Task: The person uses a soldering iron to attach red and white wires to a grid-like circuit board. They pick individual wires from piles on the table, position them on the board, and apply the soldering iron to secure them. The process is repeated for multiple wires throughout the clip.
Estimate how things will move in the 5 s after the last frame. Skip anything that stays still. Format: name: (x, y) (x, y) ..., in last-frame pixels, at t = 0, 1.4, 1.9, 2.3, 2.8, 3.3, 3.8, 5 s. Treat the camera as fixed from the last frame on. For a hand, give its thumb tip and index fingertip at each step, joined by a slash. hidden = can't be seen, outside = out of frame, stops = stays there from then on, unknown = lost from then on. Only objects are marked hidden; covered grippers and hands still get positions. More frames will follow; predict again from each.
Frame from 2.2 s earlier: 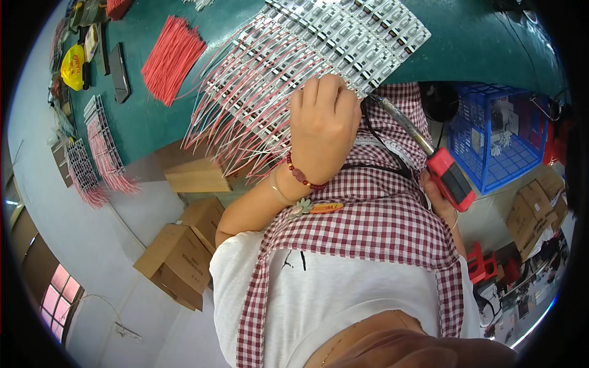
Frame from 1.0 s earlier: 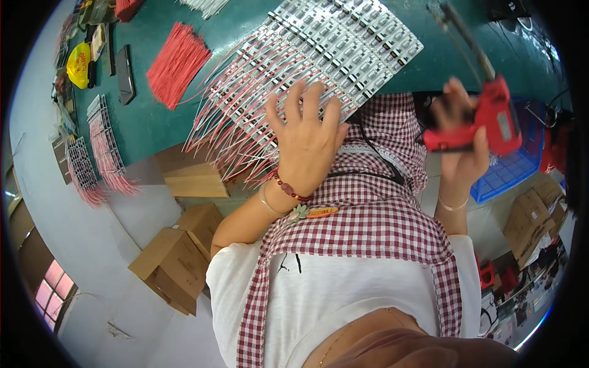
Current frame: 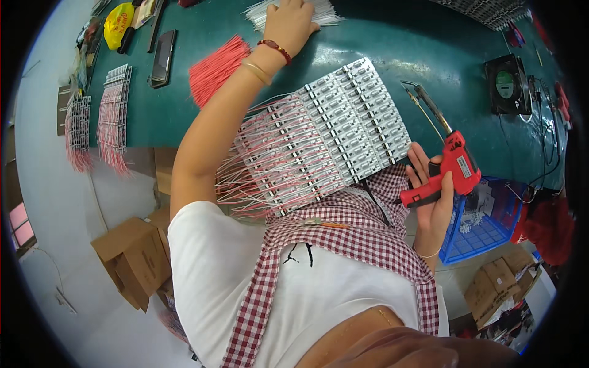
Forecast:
red soldering gun: (456, 160) (470, 157) (449, 141) (431, 153) (452, 157) (416, 141) (412, 148) (417, 158)
small bunch of white wires: hidden (288, 11) (389, 160) (387, 165) (312, 110) (296, 98) (295, 97) (297, 102)
left hand: (313, 21)/(307, 10) (290, 15)/(299, 9) (389, 162)/(395, 161) (387, 169)/(390, 173) (330, 122)/(342, 113) (317, 93)/(331, 83) (316, 94)/(329, 82) (321, 100)/(334, 87)
right hand: (450, 169)/(433, 157) (463, 168)/(446, 153) (407, 163)/(425, 135) (393, 170)/(406, 157) (417, 166)/(429, 142) (393, 165)/(397, 163) (385, 176)/(398, 161) (397, 177)/(400, 163)

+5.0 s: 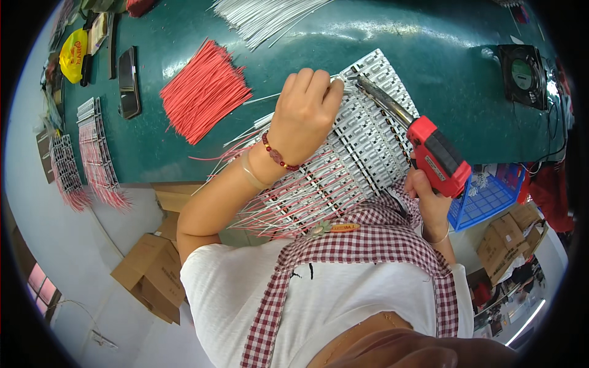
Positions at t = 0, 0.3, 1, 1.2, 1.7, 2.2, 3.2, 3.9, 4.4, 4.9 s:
red soldering gun: (431, 149) (427, 153) (431, 152) (440, 154) (439, 158) (439, 162) (443, 171) (436, 175) (441, 175) (435, 175)
small bunch of white wires: (301, 105) (302, 104) (301, 104) (301, 104) (307, 108) (307, 108) (312, 114) (317, 118) stops
left hand: (327, 99)/(340, 83) (328, 99)/(341, 82) (330, 98)/(341, 81) (329, 98)/(339, 82) (334, 106)/(349, 87) (334, 104)/(348, 88) (338, 112)/(352, 94) (343, 117)/(358, 102) stops
right hand: (413, 171)/(413, 153) (410, 173)/(411, 158) (411, 173)/(413, 159) (419, 174)/(422, 153) (419, 178)/(419, 159) (412, 186)/(415, 172) (418, 190)/(422, 168) (413, 195)/(413, 190) (416, 196)/(416, 189) (410, 192)/(411, 186)

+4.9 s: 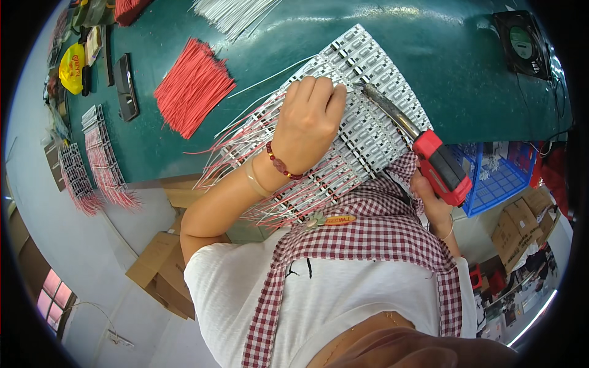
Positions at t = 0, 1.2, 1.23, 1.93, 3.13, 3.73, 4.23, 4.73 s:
red soldering gun: (435, 160) (437, 162) (435, 162) (442, 169) (434, 169) (431, 168) (430, 171) (436, 172)
small bunch of white wires: (306, 108) (310, 112) (310, 112) (313, 115) (317, 118) stops
left hand: (332, 104)/(344, 88) (336, 107)/(348, 96) (336, 107)/(348, 96) (338, 110)/(350, 99) (341, 116)/(354, 104) stops

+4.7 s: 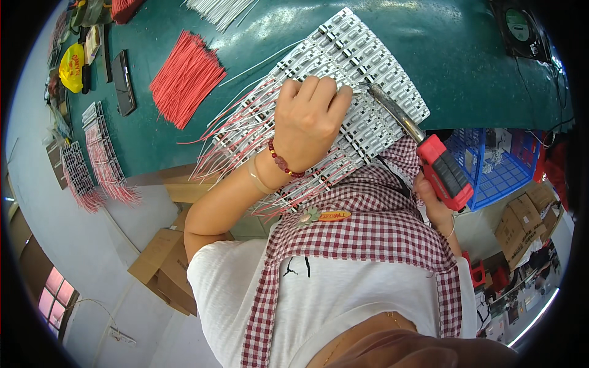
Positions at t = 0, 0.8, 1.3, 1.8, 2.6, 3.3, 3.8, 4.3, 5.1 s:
red soldering gun: (439, 165) (439, 163) (433, 162) (430, 162) (550, 176) (551, 111) (549, 154) (442, 166) (431, 171)
small bunch of white wires: (310, 108) (310, 108) (311, 108) (310, 107) (310, 106) (299, 118) (313, 124) (316, 120) (320, 114)
right hand: (412, 184)/(415, 174) (410, 184)/(414, 174) (408, 183)/(411, 173) (407, 183)/(412, 171) (539, 185)/(534, 153) (543, 102)/(537, 100) (539, 152)/(534, 130) (423, 184)/(422, 170) (408, 187)/(411, 175)

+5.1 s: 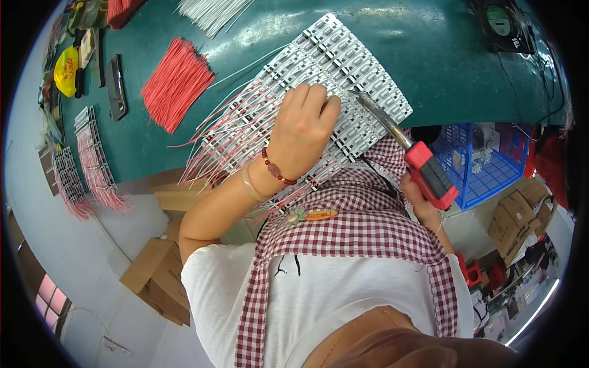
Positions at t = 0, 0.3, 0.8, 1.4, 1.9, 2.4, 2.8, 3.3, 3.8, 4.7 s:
red soldering gun: (423, 167) (428, 169) (421, 173) (428, 177) (420, 181) (430, 186) (422, 186) (430, 191) (425, 194) (452, 174)
small bunch of white wires: (306, 110) (305, 109) (312, 115) (311, 114) (318, 121) (320, 123) (324, 124) (327, 128) (329, 128) hidden
left hand: (324, 113)/(337, 100) (322, 110)/(333, 99) (330, 118)/(342, 106) (331, 117)/(342, 106) (335, 124)/(349, 113) (339, 126)/(350, 115) (342, 129)/(354, 119) (346, 134)/(358, 124) (350, 132)/(357, 126) (304, 72)/(309, 56)
right hand: (400, 185)/(403, 172) (402, 186)/(405, 177) (399, 190)/(402, 182) (403, 193)/(405, 185) (401, 196)/(404, 189) (405, 199)/(408, 191) (402, 199)/(405, 191) (405, 203)/(407, 196) (401, 204)/(405, 196) (437, 190)/(430, 166)

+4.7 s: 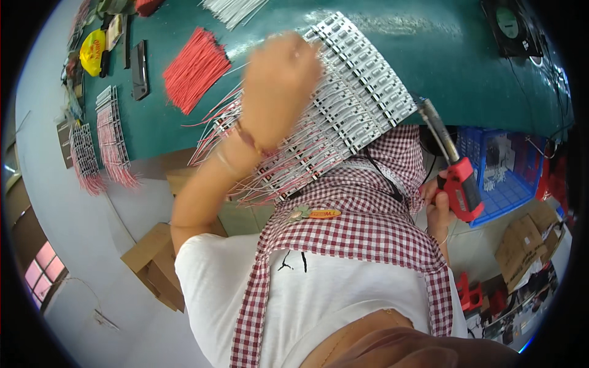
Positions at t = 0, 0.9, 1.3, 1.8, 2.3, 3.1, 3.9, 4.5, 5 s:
red soldering gun: (460, 180) (472, 183) (454, 189) (437, 189) (438, 197) (473, 95) (492, 92) (499, 95) (500, 97)
white grid circuit board: (313, 108) (313, 108) (313, 108) (313, 108) (313, 108) (301, 109) (283, 110) stops
single white wire: hidden hidden (301, 49) (342, 118) (342, 118) hidden hidden hidden hidden
small bunch of red wires: hidden hidden hidden hidden hidden hidden (194, 64) (132, 70) (206, 63)
left hand: (314, 67)/(318, 52) outside (324, 40)/(326, 38) (365, 118)/(362, 122) (367, 118)/(362, 123) (335, 162)/(340, 124) (208, 56)/(201, 54) (134, 70)/(138, 59) (190, 54)/(193, 35)
right hand: (443, 196)/(438, 172) (452, 196)/(451, 165) (435, 202)/(432, 175) (411, 198)/(413, 192) (410, 201)/(415, 198) (470, 106)/(446, 86) (491, 100)/(466, 87) (495, 103)/(473, 90) (497, 107)/(474, 93)

